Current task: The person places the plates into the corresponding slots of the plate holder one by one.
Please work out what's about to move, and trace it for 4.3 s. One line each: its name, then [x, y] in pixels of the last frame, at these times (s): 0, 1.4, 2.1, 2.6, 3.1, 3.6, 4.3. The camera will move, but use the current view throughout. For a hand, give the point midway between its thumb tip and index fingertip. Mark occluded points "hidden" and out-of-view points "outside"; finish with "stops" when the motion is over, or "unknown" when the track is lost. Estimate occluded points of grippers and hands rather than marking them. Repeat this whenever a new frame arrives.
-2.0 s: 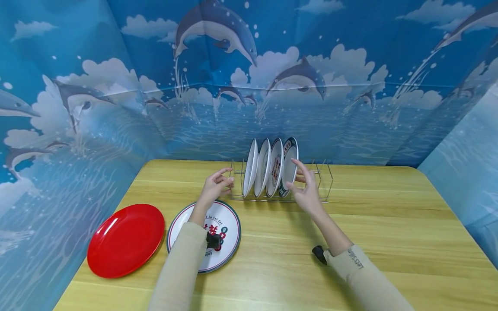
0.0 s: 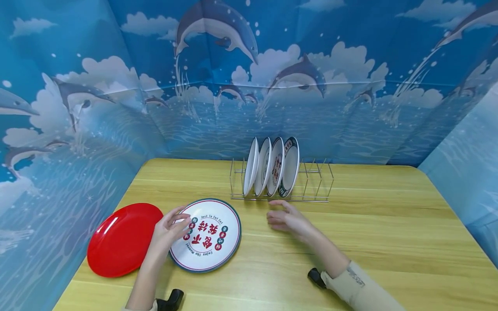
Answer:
large white plate with red characters: [205, 235] [204, 235] [204, 233] [209, 221] [217, 213] [237, 193] [317, 132]
left hand: [195, 212] [185, 242] [186, 241] [187, 232] [195, 224] [209, 208] [225, 182]
right hand: [277, 209] [238, 217] [240, 219] [245, 206] [256, 201] [278, 183] [366, 137]

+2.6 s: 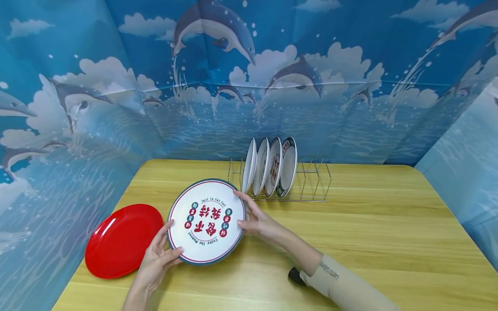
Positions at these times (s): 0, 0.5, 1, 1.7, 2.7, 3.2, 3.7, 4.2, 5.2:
large white plate with red characters: [207, 221] [216, 213] [235, 193] [314, 132] [341, 152] [327, 155] [316, 155] [307, 157] [301, 164]
left hand: [186, 232] [193, 224] [207, 208] [224, 182] [239, 172] stops
right hand: [243, 206] [254, 201] [275, 182] [362, 137] [378, 155] [354, 154] [334, 154] [320, 159] [311, 167]

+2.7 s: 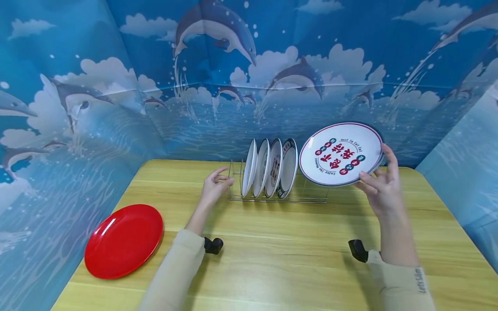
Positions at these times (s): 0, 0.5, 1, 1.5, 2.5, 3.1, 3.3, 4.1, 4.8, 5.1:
large white plate with red characters: [342, 154] [328, 157] [316, 157] [307, 158] [301, 165] stops
left hand: [239, 173] [240, 171] [240, 172] [240, 172] [240, 173] [240, 173] [239, 172] [181, 192] [117, 225] [101, 237]
right hand: [379, 158] [354, 156] [335, 156] [321, 161] [311, 168] [312, 169] [313, 168] [289, 183] [233, 199] [223, 200]

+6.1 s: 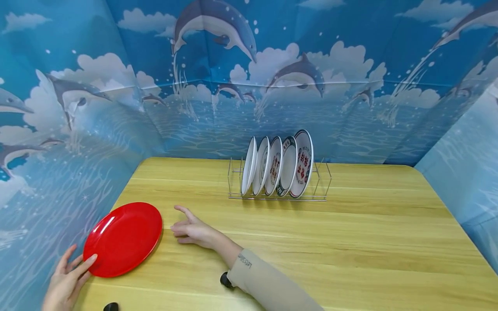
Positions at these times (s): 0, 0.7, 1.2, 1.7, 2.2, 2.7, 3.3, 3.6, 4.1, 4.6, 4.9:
red plate: [123, 239] [130, 238] [142, 228] [163, 207] [186, 189] [207, 175] [258, 140] [297, 127] [351, 123] [369, 142] [353, 149]
left hand: [91, 247] [109, 245] [122, 240] [144, 220] [168, 202] [190, 190] [220, 176] [232, 173] [241, 173] stops
right hand: [180, 217] [170, 221] [181, 218] [196, 201] [219, 185] [237, 171] [290, 142] [332, 131] [392, 132] [400, 149] [379, 155]

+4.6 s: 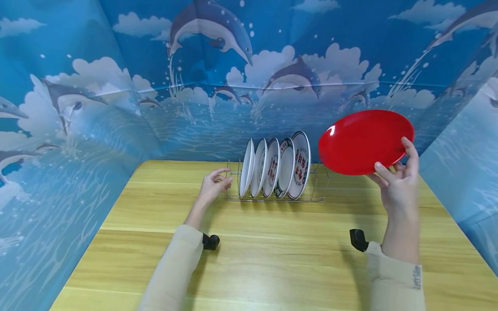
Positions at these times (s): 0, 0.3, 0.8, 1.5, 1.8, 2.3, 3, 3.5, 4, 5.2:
red plate: [366, 143] [349, 150] [334, 153] [318, 162] [316, 165] [316, 165] [317, 160] [321, 150] stops
wire plate rack: [277, 183] [277, 183] [277, 183] [277, 183] [277, 183] [277, 183] [278, 183] [280, 189] [280, 194] [280, 195]
left hand: [239, 174] [239, 174] [239, 174] [239, 174] [239, 174] [239, 174] [240, 177] [252, 197] [259, 208] [245, 188]
right hand: [396, 149] [375, 155] [351, 159] [325, 169] [323, 172] [320, 173] [314, 175] [323, 167] [325, 164] [270, 213]

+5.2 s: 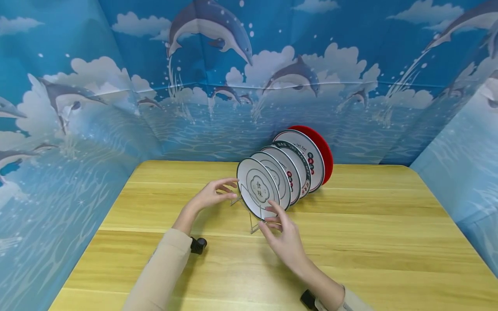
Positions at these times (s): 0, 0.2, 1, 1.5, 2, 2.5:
white plate with dark green lettered rim: [293, 167] [294, 167] [294, 167] [291, 163] [285, 161] [280, 162]
large white plate with red characters: [304, 158] [305, 158] [302, 156] [295, 152] [287, 150] [280, 150]
red plate: [322, 148] [323, 148] [317, 142] [303, 133] [289, 130] [278, 130]
left hand: [245, 188] [246, 189] [256, 202] [267, 213] [275, 218] [282, 222]
right hand: [270, 212] [266, 211] [271, 216] [288, 223] [301, 224] [308, 223]

